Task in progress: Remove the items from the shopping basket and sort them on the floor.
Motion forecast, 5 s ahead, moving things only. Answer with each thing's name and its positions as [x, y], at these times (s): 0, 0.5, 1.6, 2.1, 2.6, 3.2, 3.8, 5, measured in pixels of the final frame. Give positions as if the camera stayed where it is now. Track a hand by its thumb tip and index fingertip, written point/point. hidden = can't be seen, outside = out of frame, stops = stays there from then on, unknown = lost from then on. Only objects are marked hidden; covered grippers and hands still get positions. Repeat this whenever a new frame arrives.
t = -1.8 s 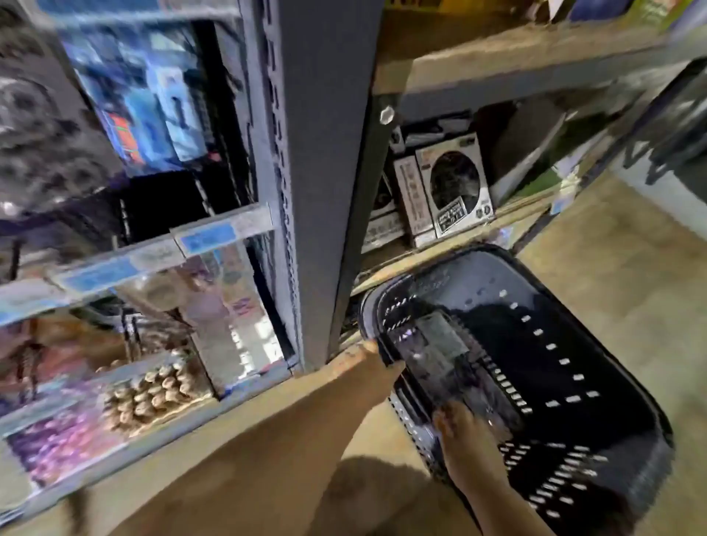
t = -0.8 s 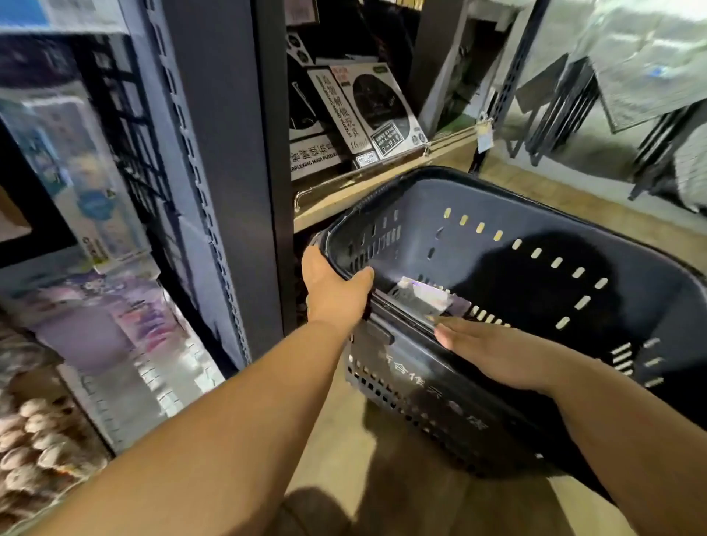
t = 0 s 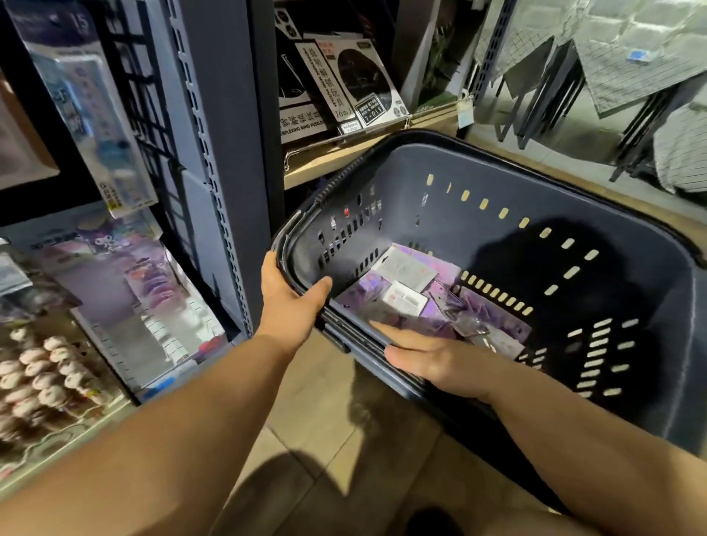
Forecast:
black shopping basket: [492, 304] [498, 332] [472, 321] [453, 305] [457, 311] [472, 320] [456, 305] [456, 305]
purple triangular clip pack: hidden hidden hidden hidden [402, 362] [416, 347] [340, 286] [332, 286]
left hand: [336, 272]/[290, 243] [317, 325]/[267, 284] [311, 338]/[296, 284] [338, 314]/[336, 317] [341, 322]/[334, 322] [343, 331]/[338, 328] [354, 309]/[354, 294] [349, 296]/[351, 275]
right hand: [383, 352]/[364, 328] [381, 428]/[353, 368] [422, 370]/[420, 333] [429, 362]/[423, 353] [425, 370]/[427, 365] [418, 336]/[420, 334] [384, 312]/[383, 303] [428, 312]/[423, 293]

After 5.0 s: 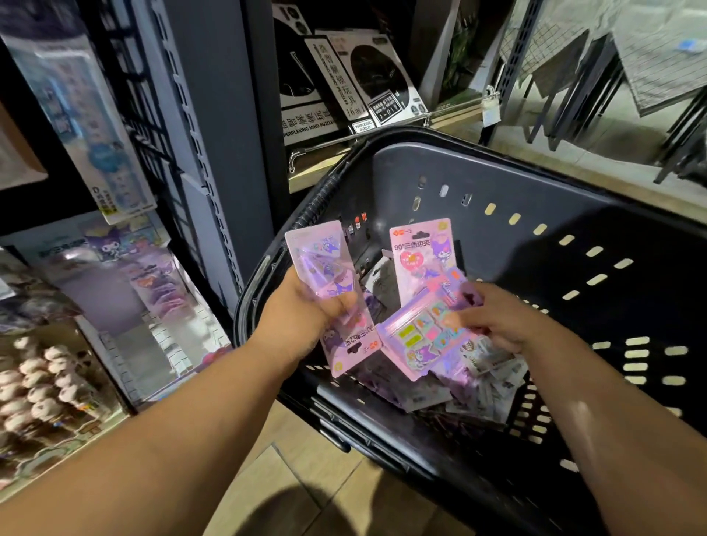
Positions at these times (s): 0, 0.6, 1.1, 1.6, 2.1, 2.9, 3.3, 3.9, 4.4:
purple triangular clip pack: [334, 296] [316, 269] [308, 274] [310, 269] hidden hidden hidden hidden hidden
purple triangular clip pack: [425, 271] [364, 278] [350, 291] [371, 366] [370, 375] [355, 403] [350, 396] [356, 361] [345, 379]
pink Kuromi eraser pack: [429, 329] [396, 340] [416, 298] [364, 294] [350, 302] [344, 321] [340, 319] [335, 290] [331, 305]
left hand: [353, 307]/[354, 284] [359, 266]/[361, 258] [358, 273]/[357, 255] [368, 271]/[339, 269] [370, 311]/[357, 279] [369, 328]/[344, 298] [359, 328]/[344, 299] [351, 296]/[342, 277] [348, 313]/[338, 293]
right hand: [444, 327]/[440, 305] [407, 326]/[383, 293] [404, 269]/[418, 222] [360, 254]/[374, 240] [387, 225]/[372, 221] [367, 268]/[371, 243] [357, 262]/[364, 237] [371, 226]/[364, 230] [388, 292]/[400, 296]

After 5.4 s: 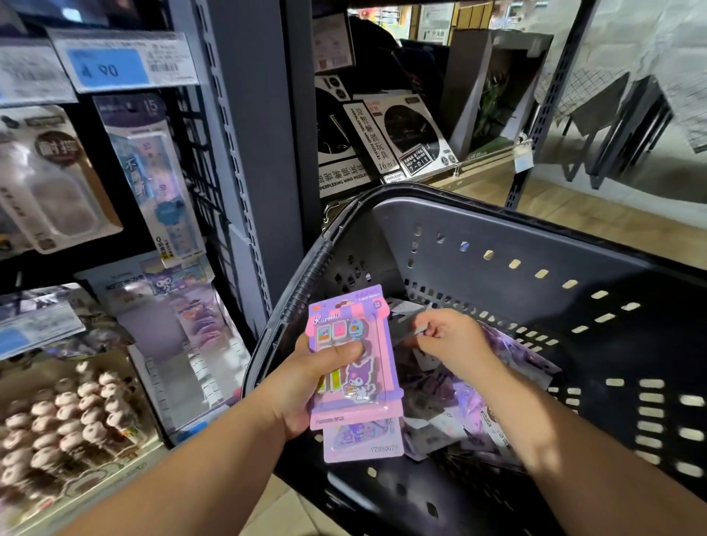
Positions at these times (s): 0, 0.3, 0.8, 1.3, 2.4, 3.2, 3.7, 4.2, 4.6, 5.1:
purple triangular clip pack: [362, 438] [360, 433] [328, 435] outside outside outside outside outside outside outside
pink Kuromi eraser pack: [353, 358] [345, 351] [294, 342] outside outside outside outside outside outside outside
purple triangular clip pack: [404, 329] [424, 324] [394, 312] outside outside outside stops
left hand: [369, 366]/[355, 336] [361, 356]/[359, 334] [329, 340]/[326, 306] outside outside outside outside outside outside outside
right hand: [416, 341]/[411, 328] [422, 295]/[434, 303] [405, 198]/[420, 234] [29, 274]/[85, 279] outside outside outside outside outside outside

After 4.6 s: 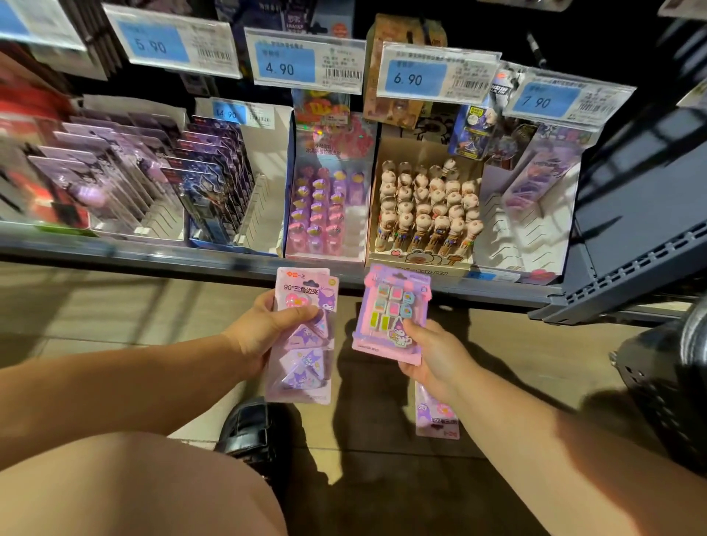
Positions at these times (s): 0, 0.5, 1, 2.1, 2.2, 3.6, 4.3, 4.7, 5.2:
purple triangular clip pack: hidden hidden [303, 350] [354, 351] [358, 353] [478, 413] stops
purple triangular clip pack: [302, 335] [304, 329] [332, 343] [449, 382] [448, 381] [516, 407] stops
pink Kuromi eraser pack: [392, 313] [379, 368] stops
left hand: [326, 321]/[304, 301] [327, 316]/[307, 299] [354, 327]/[333, 317] [359, 344]/[354, 343] [362, 345]/[363, 343] [544, 302]/[543, 306] outside outside outside
right hand: [397, 321]/[392, 320] [385, 378]/[387, 373] [367, 334]/[361, 341] [464, 382]/[478, 367] [465, 385]/[480, 364] [612, 285]/[607, 294] outside unknown

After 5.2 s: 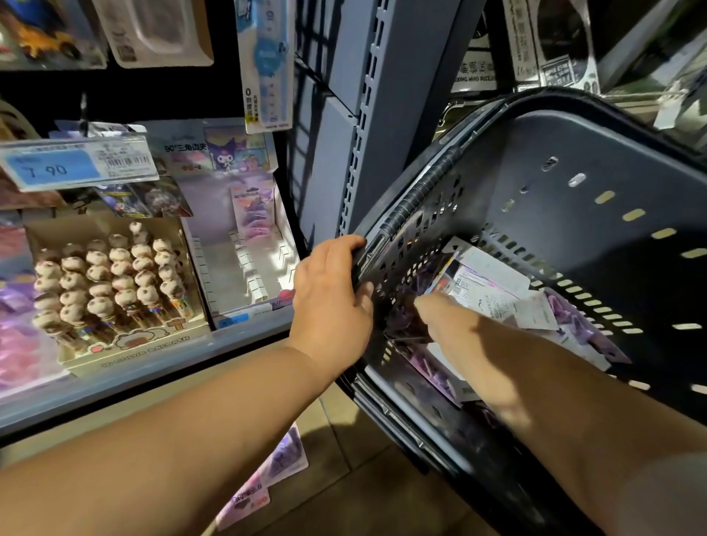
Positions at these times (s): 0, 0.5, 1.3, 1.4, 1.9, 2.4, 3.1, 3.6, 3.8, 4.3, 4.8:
purple triangular clip pack: hidden [436, 300] [465, 309] [457, 304] [430, 290] [424, 293] [450, 279] [273, 190] [36, 203] outside outside
blue cartoon toy pack: [442, 276] [468, 273] [485, 326] [472, 328] [439, 309] [436, 317] [476, 344] [366, 284] [218, 289] [42, 383] [20, 330]
purple triangular clip pack: hidden hidden hidden hidden hidden [487, 332] [522, 254] [373, 101] [102, 58] outside outside
purple triangular clip pack: hidden hidden hidden hidden hidden [531, 316] [646, 226] outside hidden hidden hidden
left hand: [360, 281]/[361, 235] [373, 277]/[360, 233] [500, 334]/[485, 312] [506, 333]/[459, 307] [480, 307]/[429, 280] [465, 311]/[423, 288] [508, 286]/[465, 280] [339, 151]/[349, 141] [83, 148]/[91, 114] outside outside
right hand: [416, 302]/[423, 308] [432, 295]/[435, 300] [506, 306]/[459, 306] [503, 307]/[479, 309] [450, 373]/[471, 334] [500, 327]/[506, 318] [616, 274]/[612, 292] [475, 175]/[502, 187] [287, 203]/[330, 204] outside outside

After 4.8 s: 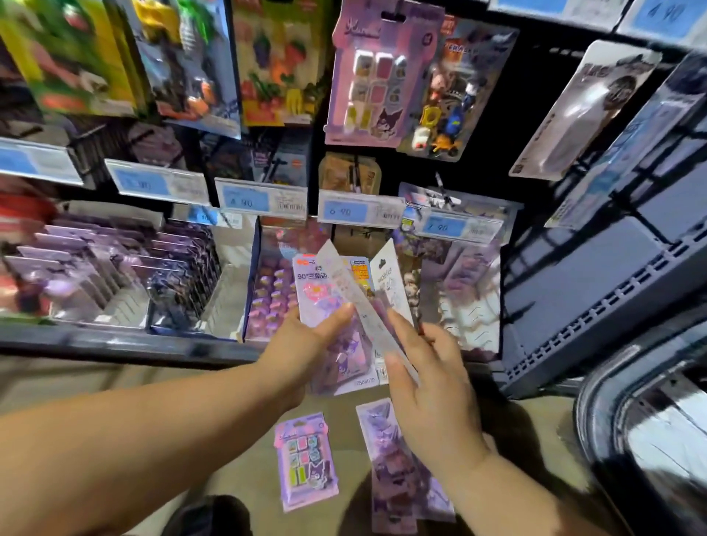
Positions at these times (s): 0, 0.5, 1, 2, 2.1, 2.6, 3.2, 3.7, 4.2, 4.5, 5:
purple triangular clip pack: [329, 323] [321, 319] [300, 349] [306, 418] [307, 419] [314, 423] [319, 422] [332, 419] [340, 428] [376, 418] [413, 443]
blue cartoon toy pack: [358, 315] [351, 313] hidden hidden hidden hidden [352, 425] [360, 415] [311, 431] [330, 423] [321, 415]
purple triangular clip pack: [367, 312] [351, 314] [343, 360] [368, 426] [371, 427] [373, 430] [427, 452] [445, 493] stops
purple triangular clip pack: [392, 293] [377, 297] [375, 346] [410, 455] [413, 451] [404, 433] stops
left hand: [350, 307]/[351, 308] [357, 306]/[355, 301] [328, 342]/[335, 334] [334, 418]/[336, 414] [335, 420]/[337, 414] [352, 432]/[344, 420] [333, 427]/[326, 418] [348, 435]/[344, 413] [334, 431]/[337, 420] [332, 440]/[334, 424] [321, 428]/[320, 416]
right hand: [389, 358]/[400, 301] [380, 389]/[378, 320] [385, 371]/[391, 334] [405, 505]/[405, 465] [402, 492]/[401, 459] [357, 445]/[358, 435] [425, 454]/[431, 450] [349, 429]/[352, 428] [349, 448]/[360, 432] [381, 446]/[385, 429] [416, 459]/[428, 446]

